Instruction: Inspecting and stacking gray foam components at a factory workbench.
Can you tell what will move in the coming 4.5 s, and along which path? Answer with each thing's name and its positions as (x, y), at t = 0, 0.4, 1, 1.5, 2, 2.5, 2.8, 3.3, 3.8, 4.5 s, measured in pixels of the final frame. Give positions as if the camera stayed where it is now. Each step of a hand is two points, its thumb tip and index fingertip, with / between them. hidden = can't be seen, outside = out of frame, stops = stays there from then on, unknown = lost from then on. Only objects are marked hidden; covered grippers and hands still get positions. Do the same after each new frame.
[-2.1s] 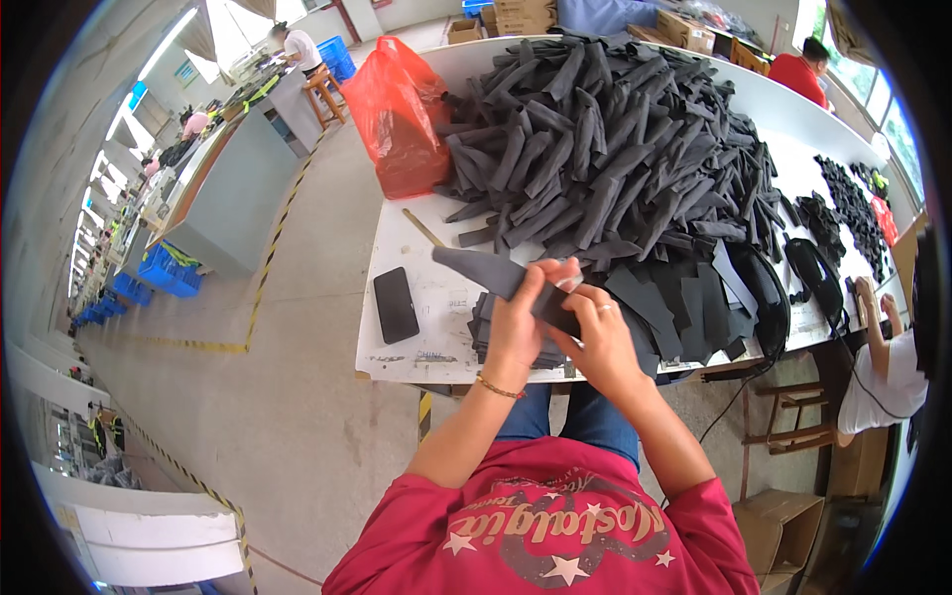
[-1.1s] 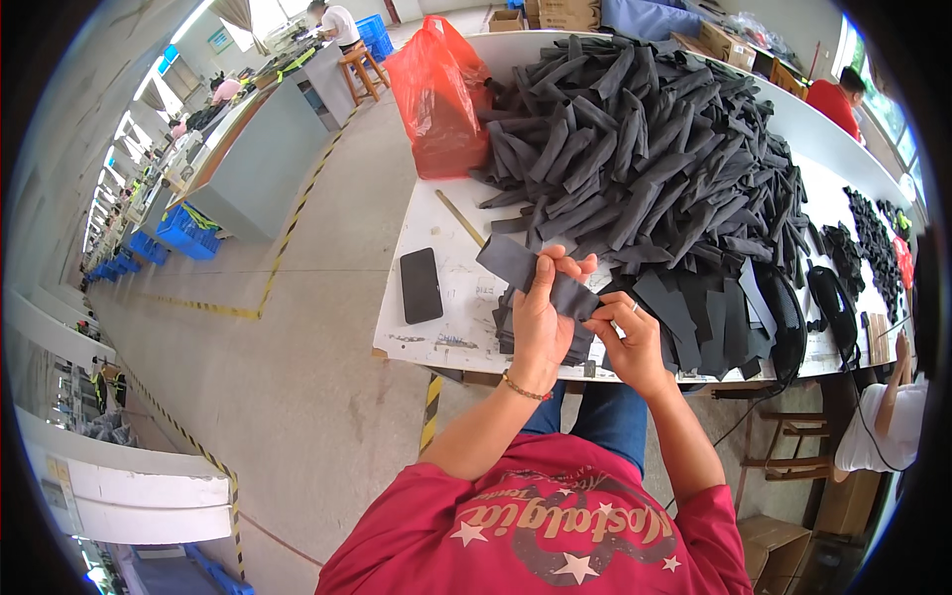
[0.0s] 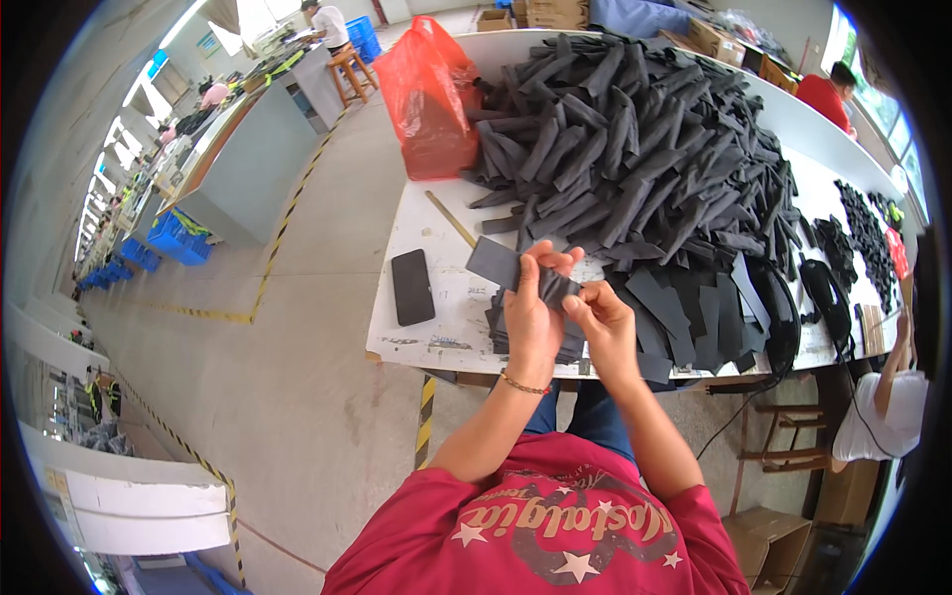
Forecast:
gray fabric sleeve: (521, 272) (528, 289) (530, 305) (529, 302) (560, 311) (568, 337) (579, 348) (570, 341) (543, 332) (549, 328)
black flat insert strip: (653, 366) (653, 366) (653, 366) (653, 366) (653, 366) (653, 366) (653, 366) (653, 366) (653, 366) (626, 364)
left hand: (523, 256)/(546, 244) (504, 259)/(528, 243) (486, 269)/(491, 271) (481, 277)/(488, 272) (531, 300)/(531, 300) (539, 305)/(538, 312) (553, 316)/(554, 322) (559, 334)/(558, 346) (516, 329)/(519, 333) (526, 240)/(520, 241)
right hand: (566, 305)/(570, 305) (579, 298)/(582, 296) (576, 310)/(580, 309) (573, 329)/(577, 319) (593, 312)/(593, 298) (579, 325)/(574, 334) (584, 312)/(570, 319) (581, 310)/(579, 315) (576, 338)/(574, 330) (639, 383)/(634, 368)

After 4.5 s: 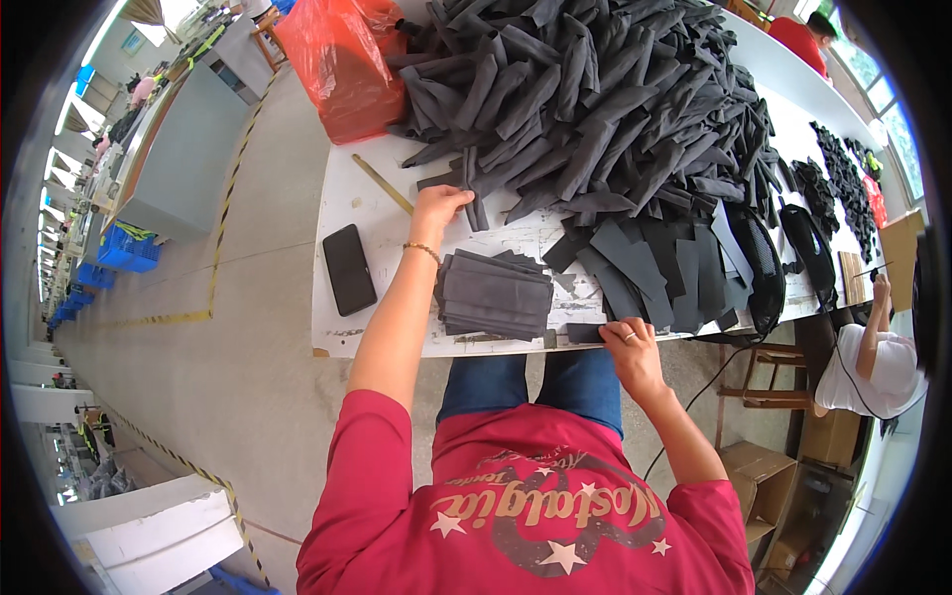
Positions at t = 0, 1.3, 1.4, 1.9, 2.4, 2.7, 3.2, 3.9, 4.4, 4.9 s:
gray fabric sleeve: (474, 201) (466, 235) (473, 238) (464, 242) (447, 265) (444, 266) (452, 269) (457, 273) stops
black flat insert strip: (595, 333) (533, 300) (532, 294) (542, 295) hidden hidden hidden hidden hidden hidden
left hand: (468, 196)/(461, 196) (472, 219)/(472, 215) (476, 223)/(478, 218) (480, 238)/(464, 209) (482, 244)/(496, 236) (470, 242)/(487, 231) (447, 238)/(470, 218) (437, 225)/(454, 222) (463, 246)/(492, 234) (473, 246)/(500, 237)
right hand: (610, 347)/(604, 332) (538, 299)/(535, 274) (543, 293)/(539, 269) (530, 293)/(539, 247) (532, 317)/(541, 294) (532, 311)/(538, 294) (529, 307)/(539, 300) (538, 320)/(548, 315) (528, 313)/(535, 307) (530, 304)/(534, 300)

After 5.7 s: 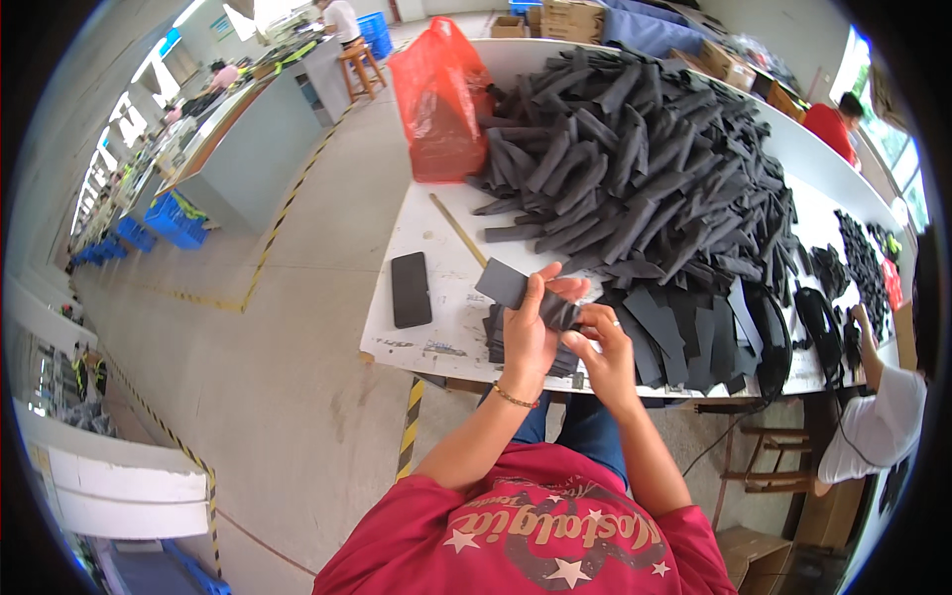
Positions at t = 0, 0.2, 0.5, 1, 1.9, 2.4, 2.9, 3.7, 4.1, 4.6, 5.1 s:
gray fabric sleeve: (527, 295) (535, 297) (530, 299) (515, 294) (510, 293) (496, 280) (496, 272) (544, 294) (537, 298) (545, 310) (549, 335)
left hand: (532, 276)/(556, 266) (523, 267)/(551, 259) (523, 275)/(549, 266) (505, 266)/(525, 255) (514, 268)/(534, 254) (491, 251)/(512, 241) (479, 245)/(502, 232) (528, 294)/(533, 294) (539, 308)/(542, 319) (496, 293)/(497, 293) (538, 241)/(536, 236)
right hand: (566, 336)/(574, 327) (586, 330)/(596, 339) (601, 305)/(592, 309) (555, 329)/(574, 307) (553, 315)/(558, 309) (541, 335)/(539, 328) (553, 295)/(552, 284) (575, 319)/(571, 312) (570, 314)/(568, 308) (579, 318)/(577, 309) (640, 336)/(654, 319)

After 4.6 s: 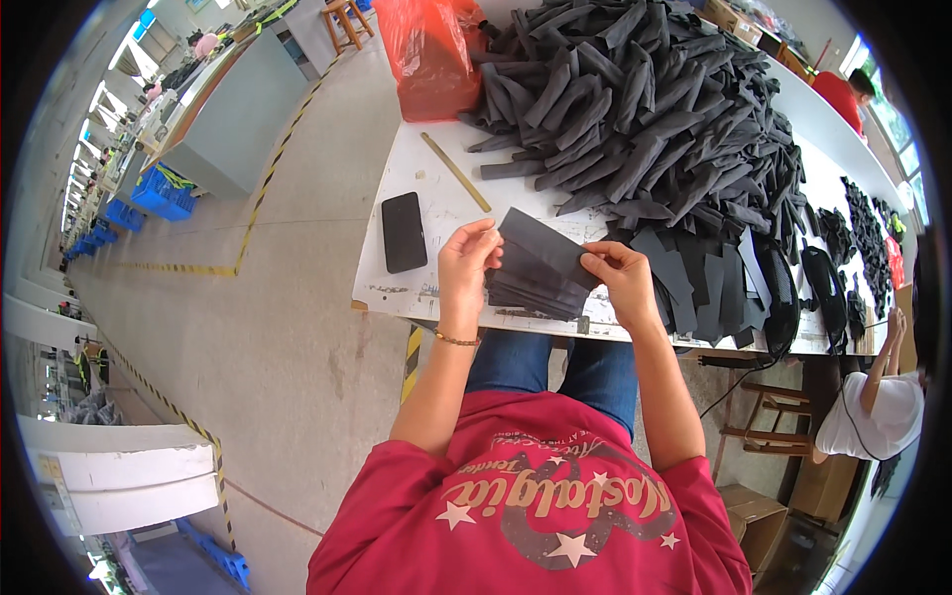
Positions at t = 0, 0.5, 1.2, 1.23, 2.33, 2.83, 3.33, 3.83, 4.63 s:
gray fabric sleeve: (549, 250) (554, 276) (554, 276) (554, 276) (554, 276) (554, 276) (554, 276) (554, 276) hidden
gray fabric sleeve: hidden hidden (538, 163) (532, 165) (534, 213) (544, 218) (547, 219) (546, 210) (524, 229)
black flat insert strip: hidden hidden hidden hidden (598, 268) (601, 253) (600, 252) (613, 248) hidden
left hand: (496, 232)/(497, 231) (539, 178)/(538, 173) (528, 156)/(522, 153) (525, 156)/(518, 153) (539, 209)/(536, 206) (550, 216)/(549, 209) (554, 219)/(549, 210) (570, 225)/(540, 197) (566, 230)/(585, 226)
right hand: (585, 259)/(583, 249) (648, 281)/(663, 264) (657, 284)/(659, 274) (660, 286)/(662, 277) (598, 288)/(615, 266) (616, 270)/(615, 249) (618, 270)/(613, 250) (603, 265)/(612, 229) (577, 284)/(585, 267)

